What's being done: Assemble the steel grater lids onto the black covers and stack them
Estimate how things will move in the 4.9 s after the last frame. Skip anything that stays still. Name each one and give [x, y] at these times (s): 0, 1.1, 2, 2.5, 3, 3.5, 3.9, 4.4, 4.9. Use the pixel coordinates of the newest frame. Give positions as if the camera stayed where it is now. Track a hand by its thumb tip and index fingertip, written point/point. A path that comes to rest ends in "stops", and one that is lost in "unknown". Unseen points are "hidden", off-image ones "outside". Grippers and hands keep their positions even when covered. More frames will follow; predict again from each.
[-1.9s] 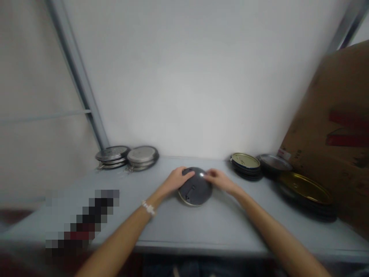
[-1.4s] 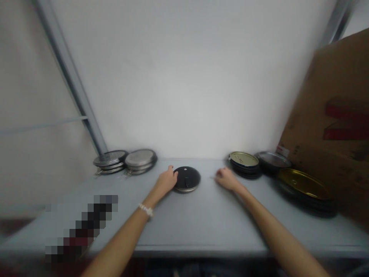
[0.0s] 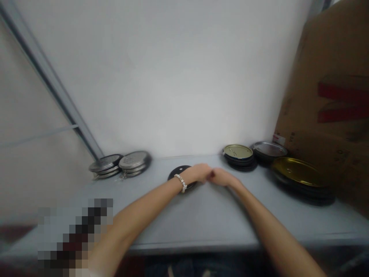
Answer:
left hand: [204, 180]/[207, 180] [199, 180]/[202, 178] [185, 174]/[187, 173] [185, 173]/[187, 170] [188, 177]/[190, 172] [188, 175]/[187, 168] [189, 173]/[189, 177] stops
right hand: [209, 180]/[210, 183] [200, 181]/[202, 182] [185, 176]/[187, 182] [188, 174]/[188, 179] [186, 174]/[187, 178] [186, 174]/[188, 177] [187, 173]/[189, 175] [189, 174]/[189, 177] [191, 174]/[191, 173]

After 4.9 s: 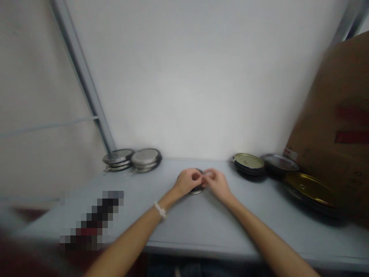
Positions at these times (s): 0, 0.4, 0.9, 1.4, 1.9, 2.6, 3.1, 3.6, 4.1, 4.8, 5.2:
right hand: [203, 176]/[203, 176] [203, 180]/[204, 184] [205, 176]/[205, 181] [203, 177]/[202, 182] [204, 178]/[203, 182] [205, 178]/[203, 180] [205, 178]/[202, 180] [203, 180]/[200, 182] [205, 178]/[202, 180] [202, 178]/[200, 182] [197, 182]/[197, 176]

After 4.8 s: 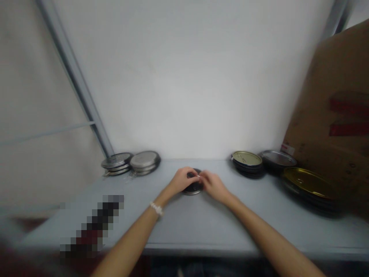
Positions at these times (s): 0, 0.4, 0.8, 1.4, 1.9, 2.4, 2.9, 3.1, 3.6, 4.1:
left hand: [199, 177]/[199, 178] [199, 179]/[200, 179] [195, 182]/[197, 183] [192, 188]/[193, 189] [193, 187]/[195, 189] [194, 187]/[196, 188] [193, 188]/[195, 190] [193, 188]/[195, 190] [196, 186]/[198, 186] [199, 190]/[198, 183]
right hand: [201, 178]/[199, 181] [195, 182]/[196, 177] [201, 185]/[196, 183] [197, 188]/[195, 191] [200, 187]/[197, 191] [200, 186]/[198, 191] [201, 186]/[198, 192] [200, 186]/[198, 192] [202, 185]/[199, 189] [203, 181]/[200, 184]

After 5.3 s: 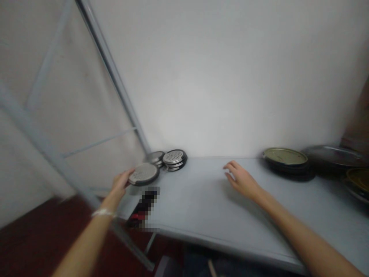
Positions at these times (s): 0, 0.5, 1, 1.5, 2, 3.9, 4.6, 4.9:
olive-gold lid with blue patterned side: [285, 157] [285, 157] [285, 157] [285, 157] [285, 157] [270, 155] [259, 155] [238, 171]
shiny steel lid: hidden hidden hidden hidden hidden hidden [248, 157] [221, 169]
round black cover: hidden hidden hidden hidden hidden [268, 166] [251, 165] [223, 177]
right hand: [227, 174]/[222, 171] [228, 174]/[224, 173] [257, 157]/[260, 152] [292, 160]/[295, 157] [289, 159]/[294, 154] [276, 158]/[284, 152] [293, 153]/[298, 152] [260, 155]/[261, 153]

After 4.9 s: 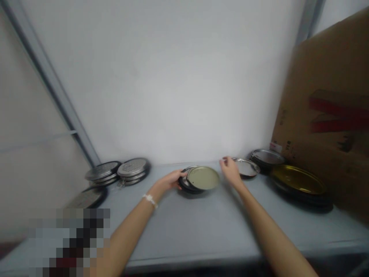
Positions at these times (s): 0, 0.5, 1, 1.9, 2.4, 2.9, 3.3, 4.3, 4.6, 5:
olive-gold lid with blue patterned side: [204, 178] [188, 187] [199, 174] [230, 158] [226, 159] [223, 160] [220, 161] [204, 209] [206, 178] [200, 204]
shiny steel lid: [187, 178] [159, 190] [165, 191] [166, 190] stops
round black cover: [190, 186] [170, 193] [175, 193] stops
left hand: [189, 174]/[191, 174] [174, 180]/[174, 179] [170, 180]/[173, 178] [165, 178]/[169, 176] [166, 178]/[169, 176] [172, 176]/[171, 173] [180, 182]/[175, 176] [181, 185]/[179, 173] [180, 180]/[177, 173] [169, 176]/[171, 171]
right hand: [221, 161]/[223, 159] [205, 180]/[203, 183] [212, 168]/[210, 167] [227, 159]/[227, 159] unknown

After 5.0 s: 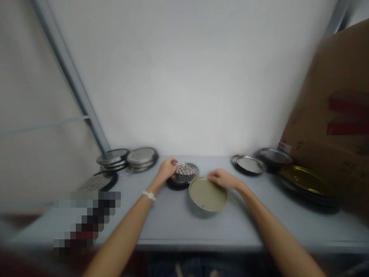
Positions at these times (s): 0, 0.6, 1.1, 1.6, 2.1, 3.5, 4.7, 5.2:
olive-gold lid with blue patterned side: [208, 195] [204, 203] [204, 203] [204, 203] [204, 203] [206, 198] stops
perforated steel grater disc: [185, 171] [183, 166] [197, 184] [198, 201] [200, 202] [206, 198] stops
shiny steel lid: [186, 175] [186, 175] [186, 175] [186, 175] [186, 175] [180, 164] [203, 164] [202, 161]
round black cover: [180, 182] [180, 182] [180, 182] [180, 182] [180, 182] [180, 182] [186, 172] [185, 174]
left hand: [176, 167]/[177, 163] [181, 164]/[180, 159] [193, 180]/[199, 168] [199, 197]/[207, 188] [197, 185]/[202, 184] [189, 172]/[190, 173] [190, 179]/[185, 177] [194, 166]/[194, 165]
right hand: [208, 179]/[212, 185] [209, 178]/[210, 182] [205, 197]/[204, 177] [203, 225]/[199, 205] [202, 218]/[197, 204] [209, 204]/[215, 180] [217, 164]/[215, 160] [220, 156]/[217, 163]

